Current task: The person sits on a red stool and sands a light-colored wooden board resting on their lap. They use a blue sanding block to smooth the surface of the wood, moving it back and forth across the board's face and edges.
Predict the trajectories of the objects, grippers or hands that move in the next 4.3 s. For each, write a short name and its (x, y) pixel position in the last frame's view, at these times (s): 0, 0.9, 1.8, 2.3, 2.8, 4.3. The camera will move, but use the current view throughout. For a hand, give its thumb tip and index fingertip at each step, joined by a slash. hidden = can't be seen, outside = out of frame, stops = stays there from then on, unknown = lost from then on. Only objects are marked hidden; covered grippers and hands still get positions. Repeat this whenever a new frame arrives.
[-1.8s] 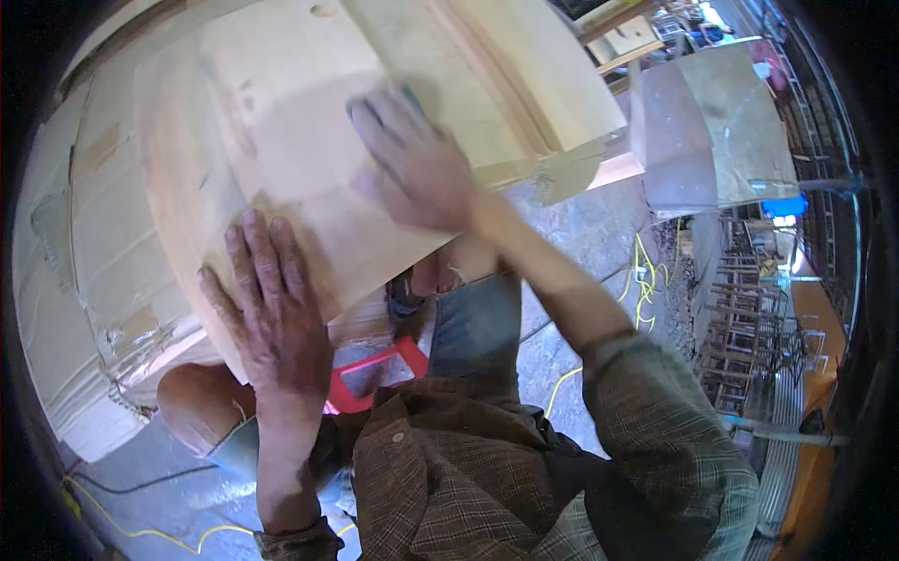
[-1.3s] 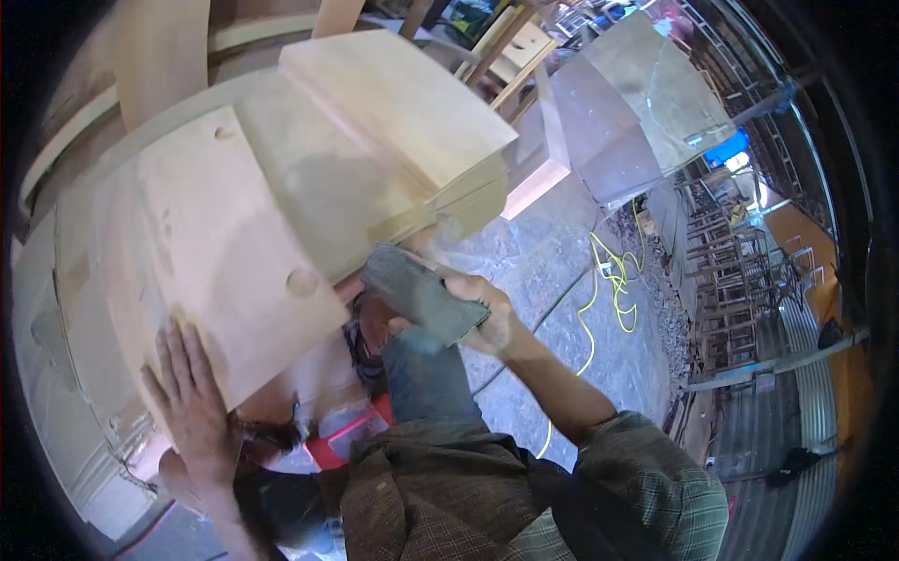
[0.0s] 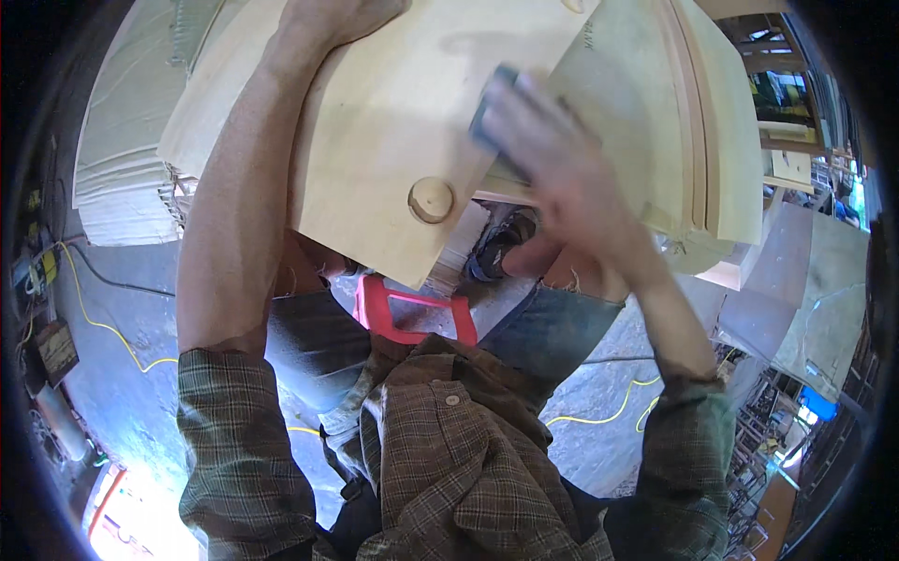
light wooden board with two round holes: (400, 98) (388, 112) (389, 85) (363, 107) (364, 100) (350, 89)
blue sanding block: (517, 123) (510, 140) (556, 53) (526, 107) (529, 124) hidden
right hand: (545, 166)/(486, 114) (522, 190)/(492, 131) (540, 101)/(516, 62) (540, 144)/(510, 101) (519, 179)/(482, 143) (549, 108)/(532, 66)

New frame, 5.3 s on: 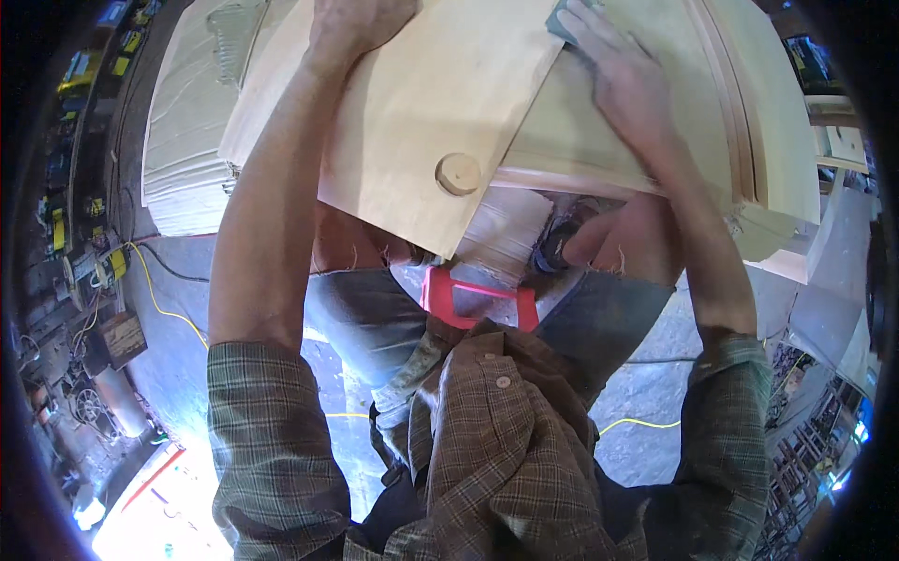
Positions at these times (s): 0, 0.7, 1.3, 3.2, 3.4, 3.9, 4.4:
light wooden board with two round holes: (393, 77) (391, 67) (404, 67) (380, 107) (385, 101) (396, 92) (382, 102)
blue sanding block: (576, 22) (549, 263) (619, 222) (568, 89) (547, 129) (580, 52) (529, 140)
left hand: outside (427, 6)/outside (542, 92)/(551, 48) (466, 229)/(496, 179) (465, 227)/(496, 176) (463, 227)/(500, 176) (459, 231)/(493, 183)
right hand: (585, 82)/(554, 43) (574, 291)/(542, 253) (671, 250)/(612, 178) (572, 140)/(526, 109) (560, 146)/(517, 116) (577, 103)/(534, 65) (539, 147)/(507, 115)

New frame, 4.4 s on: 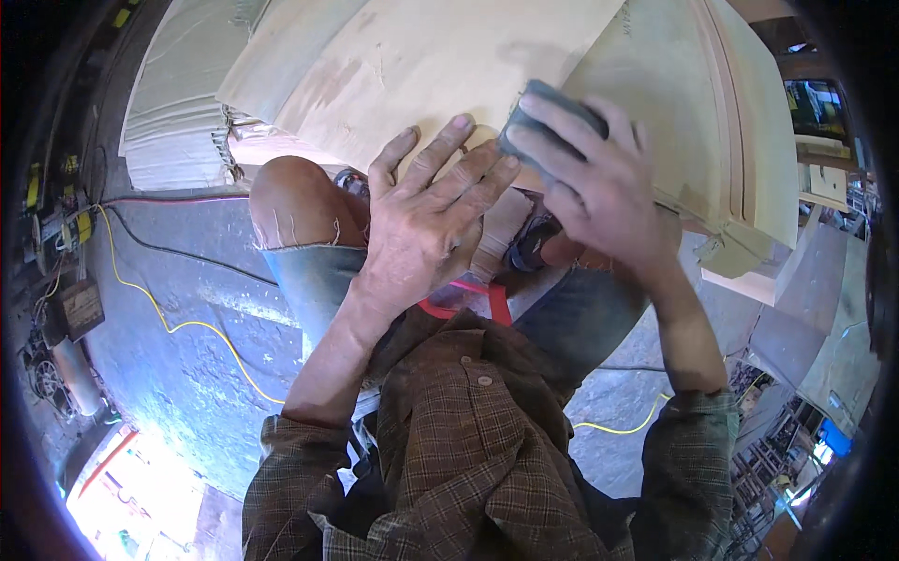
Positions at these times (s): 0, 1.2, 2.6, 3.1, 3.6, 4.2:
light wooden board with two round holes: (414, 63) (458, 18) (441, 38) (416, 58) (425, 55) (430, 52)
blue sanding block: (552, 129) (537, 119) (608, 59) (550, 125) (619, 45) (514, 232)
left hand: (468, 208)/(515, 163) (462, 206)/(503, 162) (471, 208)/(521, 165) (466, 208)/(517, 164) (471, 205)/(524, 162) (457, 219)/(479, 158)
right hand: (559, 138)/(536, 101) (562, 132)/(525, 97) (598, 103)/(570, 67) (564, 140)/(529, 102) (601, 77)/(579, 41) (537, 255)/(495, 226)

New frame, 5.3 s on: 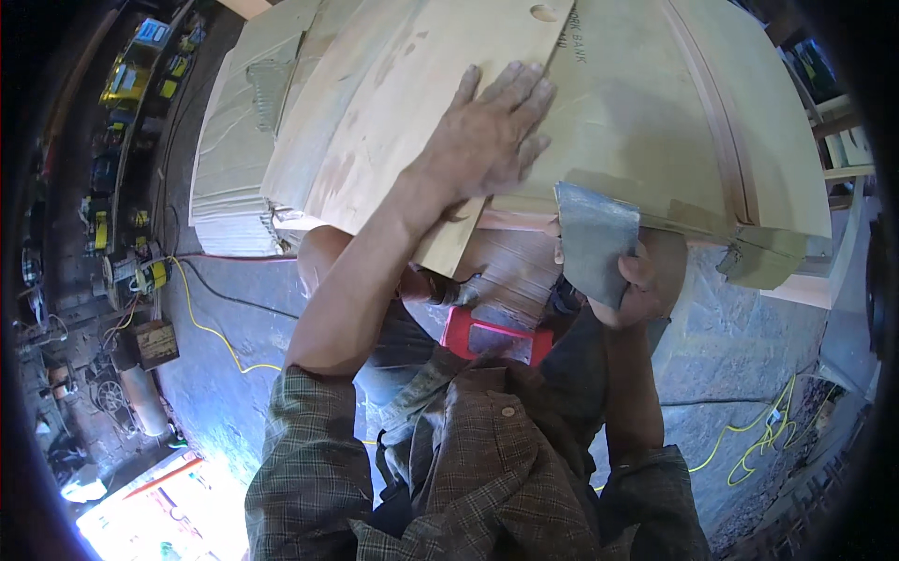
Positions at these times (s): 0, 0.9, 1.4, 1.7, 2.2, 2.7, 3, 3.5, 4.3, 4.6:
light wooden board with two round holes: (407, 112) (389, 121) (397, 140) (415, 135) (432, 145) (434, 152) (432, 162) (429, 158) (416, 125) (428, 118)
blue sanding block: (596, 244) (589, 183) (575, 170) (572, 156) (565, 64) (569, 59) (592, 159) (587, 155) (647, 89) (613, 95)
left hand: (542, 140)/(549, 84) (451, 188)/(452, 135) (445, 287)/(454, 207) (535, 260)/(519, 190) (574, 268)/(554, 197) (577, 274)/(553, 204) (573, 277)/(552, 207) (569, 272)/(547, 206) (549, 226)/(545, 162) (527, 95)/(529, 53)
right hand: (629, 263)/(572, 206) (559, 196)/(599, 135) (538, 153)/(582, 112) (536, 132)/(609, 97) (540, 52)/(589, 44) (538, 43)/(581, 38) (547, 128)/(601, 115) (543, 121)/(587, 97) (627, 56)/(674, 49) (597, 77)/(648, 51)

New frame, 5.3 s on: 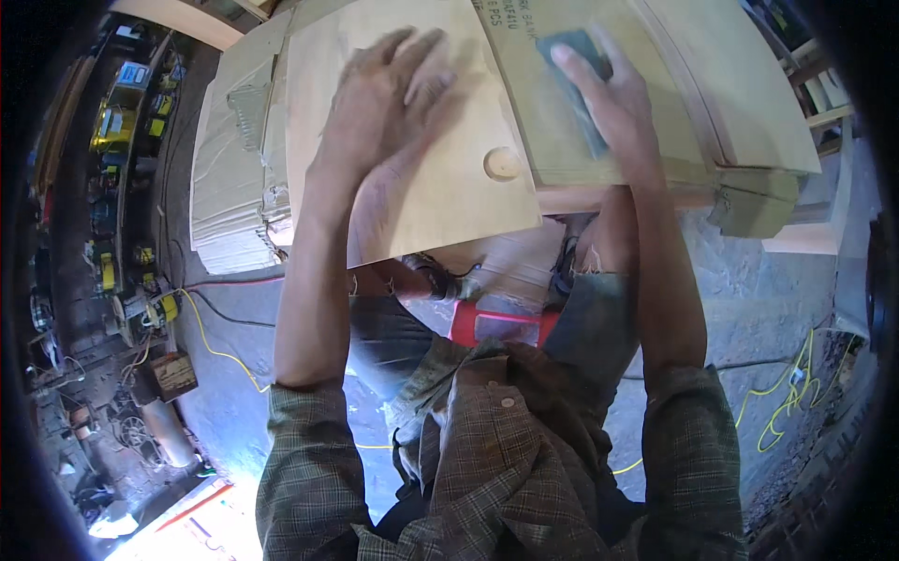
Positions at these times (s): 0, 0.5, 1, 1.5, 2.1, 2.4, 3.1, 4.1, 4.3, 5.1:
light wooden board with two round holes: (405, 123) (414, 134) (417, 134) (422, 135) (425, 136) (430, 133) (433, 145) (440, 149) (433, 152) (428, 141)
blue sanding block: (579, 84) (523, 71) (521, 74) (523, 49) (585, 171) (653, 179) (560, 121) (560, 104) (571, 126) (560, 102)
left hand: (446, 82)/(439, 44) (415, 74)/(390, 45) (417, 73)/(389, 46) (418, 73)/(390, 44) (413, 71)/(387, 46) (413, 70)/(385, 47) (410, 69)/(385, 50) (411, 69)/(387, 50) (409, 69)/(383, 50) (416, 74)/(385, 45)
right hand: (547, 54)/(576, 34) (478, 59)/(518, 38) (482, 54)/(528, 36) (477, 25)/(520, 23) (551, 151)/(590, 119) (613, 149)/(653, 114) (509, 98)/(545, 77) (508, 97)/(552, 74) (512, 108)/(551, 85) (503, 76)/(545, 62)

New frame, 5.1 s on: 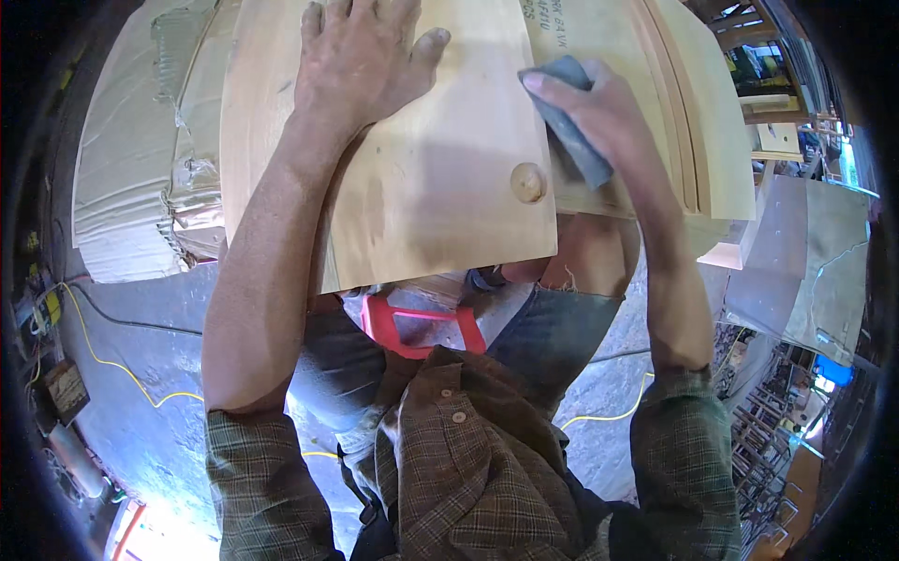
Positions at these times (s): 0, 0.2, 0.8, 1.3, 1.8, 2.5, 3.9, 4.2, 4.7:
light wooden board with two round holes: (386, 119) (383, 119) (381, 103) stops
blue sanding block: (566, 118) (538, 52) (627, 216) (644, 77) (682, 48) (730, 15) hidden outside (477, 25)
left hand: (432, 40)/outside (424, 39)/outside (446, 62)/(439, 8) (455, 278)/(464, 219) (214, 118)/(210, 83) (220, 116)/(221, 86) (236, 118)/(228, 93) (216, 108)/(225, 86) (225, 114)/(227, 89)
right hand: (526, 75)/(554, 71) (507, 26)/(534, 36) (635, 198)/(607, 165) (634, 73)/(624, 76) (607, 10)/(593, 16) (592, 13)/(585, 31) outside outside (564, 24)/(556, 13)

